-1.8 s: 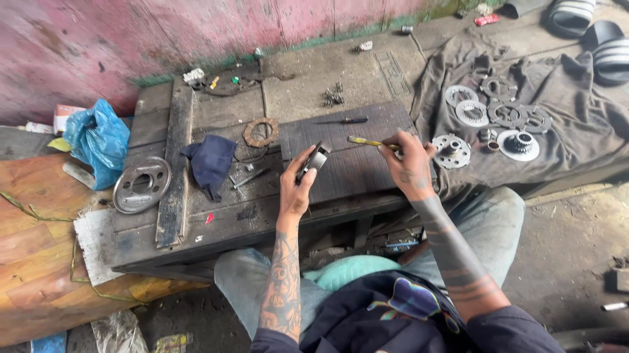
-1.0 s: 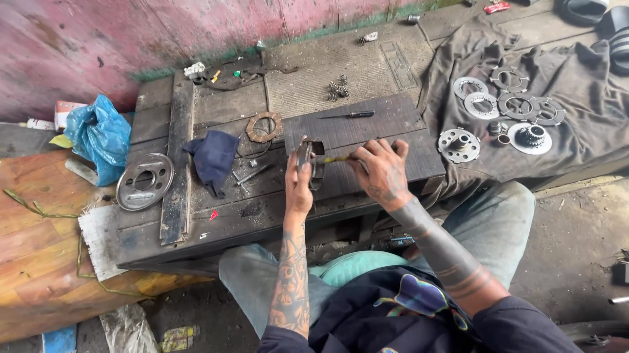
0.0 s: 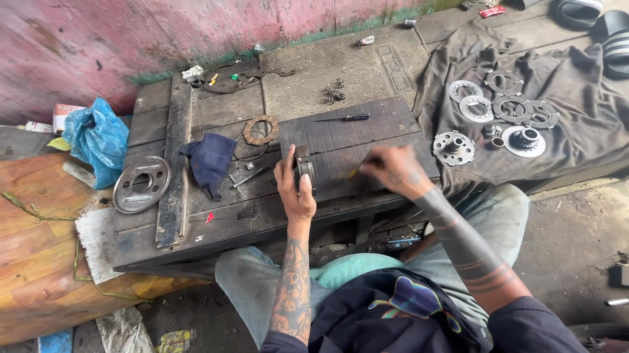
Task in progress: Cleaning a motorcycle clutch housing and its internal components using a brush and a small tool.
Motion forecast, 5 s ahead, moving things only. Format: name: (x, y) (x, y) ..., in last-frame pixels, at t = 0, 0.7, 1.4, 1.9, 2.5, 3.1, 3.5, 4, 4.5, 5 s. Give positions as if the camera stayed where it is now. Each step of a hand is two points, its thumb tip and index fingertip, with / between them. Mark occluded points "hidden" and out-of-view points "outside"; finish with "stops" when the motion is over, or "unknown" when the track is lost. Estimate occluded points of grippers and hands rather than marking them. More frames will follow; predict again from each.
yellow-handled brush: (371, 167) (418, 137) (399, 137) (413, 117) (409, 125) (394, 136) (335, 151) (437, 119) (443, 100) (363, 164)
left hand: (303, 177)/(292, 148) (300, 174)/(298, 145) (300, 171)/(298, 142) (299, 172)/(297, 143) (303, 173)/(301, 145) (303, 173)/(298, 144) (302, 177)/(282, 153) (307, 177)/(288, 153) (305, 178)/(288, 154) (299, 184)/(279, 160)
right hand: (363, 168)/(366, 165) (409, 139)/(410, 134) (398, 138)/(397, 134) (381, 138)/(379, 138) (412, 127)/(409, 124) (399, 141)/(393, 134) (338, 157)/(332, 152) (437, 131)/(431, 123) (445, 94)/(448, 84) (371, 179)/(365, 174)

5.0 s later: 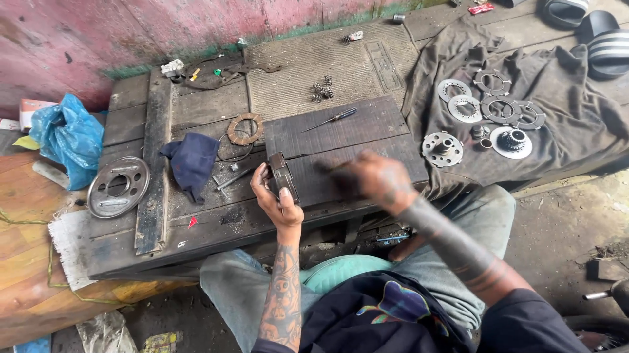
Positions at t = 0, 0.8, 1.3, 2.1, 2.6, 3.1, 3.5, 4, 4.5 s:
round metal clutch housing: (281, 177) (291, 179) (316, 177) (315, 182) (318, 180) stops
yellow-handled brush: (352, 167) (464, 124) (474, 148) (363, 184) (384, 137) (381, 135) (350, 150) (347, 138) (346, 119)
left hand: (286, 190)/(265, 165) (296, 189)/(282, 170) (323, 191)/(316, 169) (322, 198)/(287, 159) (334, 205)/(300, 164) (334, 206)/(299, 162) (334, 205)/(281, 156) (334, 206)/(284, 156) (333, 206)/(288, 156)
right hand: (360, 182)/(354, 177) (454, 125)/(461, 122) (470, 160)/(464, 143) (352, 198)/(349, 192) (363, 150)/(366, 138) (361, 145)/(366, 141) (327, 161)/(332, 157) (330, 153)/(335, 147) (329, 137)/(332, 129)

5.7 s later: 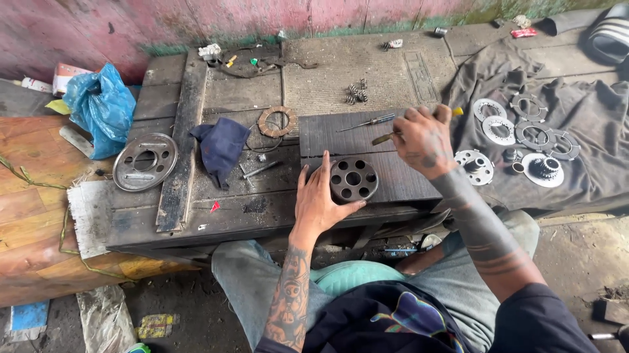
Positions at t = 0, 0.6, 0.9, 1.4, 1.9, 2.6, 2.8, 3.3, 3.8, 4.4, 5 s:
yellow-handled brush: (415, 126) (406, 166) (393, 171) (399, 175) (395, 183) (411, 189) (423, 182) (409, 175) (394, 177) (399, 186) (383, 175)
left hand: (365, 208)/(325, 152) (368, 209)/(338, 160) (369, 208)/(339, 160) (368, 207)/(338, 160) (368, 207)/(338, 161) (367, 208)/(338, 161) (359, 210)/(335, 159) (355, 211)/(334, 158) stops
right hand: (392, 138)/(399, 133) (385, 171)/(390, 165) (371, 181)/(376, 176) (380, 184)/(384, 182) (373, 191)/(378, 187) (387, 192)/(391, 191) (402, 182)/(407, 180) (384, 180)/(391, 176) (370, 180)/(378, 179) (373, 188)/(382, 188) (359, 181)/(367, 179)

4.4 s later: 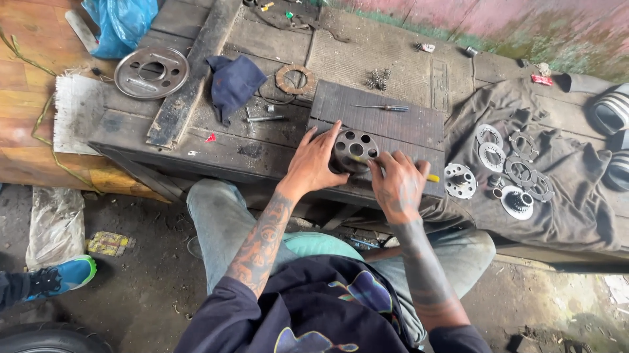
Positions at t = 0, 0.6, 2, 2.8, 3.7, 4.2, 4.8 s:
yellow-handled brush: (393, 168) (382, 154) (387, 159) (381, 152) (383, 151) (381, 160) (388, 150)
right hand: (369, 163)/(377, 165) (357, 153)/(366, 154) (367, 154)/(373, 155) (357, 154)/(363, 153) (361, 152)/(365, 151) (356, 156)/(363, 156) (367, 145)/(375, 146)

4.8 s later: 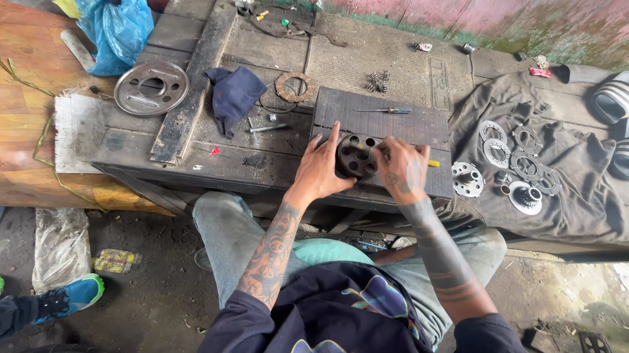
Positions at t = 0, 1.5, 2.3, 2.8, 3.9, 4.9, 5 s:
yellow-handled brush: (394, 154) (399, 149) (404, 144) (397, 149) (405, 127) (407, 150) (412, 149)
left hand: (354, 184)/(338, 122) (352, 183)/(338, 123) (351, 188)/(341, 125) (343, 181)/(348, 147) stops
right hand: (372, 150)/(381, 151) (379, 145)/(385, 146) (383, 139)/(388, 141) (380, 151)/(384, 145) (384, 134)/(391, 130) (387, 153)/(393, 153) (393, 153)/(398, 151)

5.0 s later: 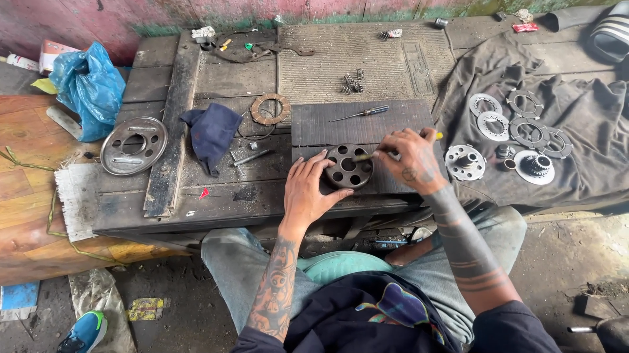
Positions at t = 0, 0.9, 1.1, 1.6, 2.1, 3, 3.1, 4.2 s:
yellow-handled brush: (396, 148) (400, 146) (396, 154) (402, 155) (406, 169) (401, 178) (405, 176) (397, 168)
right hand: (377, 156)/(382, 153) (380, 153)/(385, 152) (376, 160)/(379, 159) (380, 159)/(386, 159) (384, 174)/(388, 174) (382, 181)/(387, 180) (388, 175)/(393, 172) (375, 172)/(380, 170)

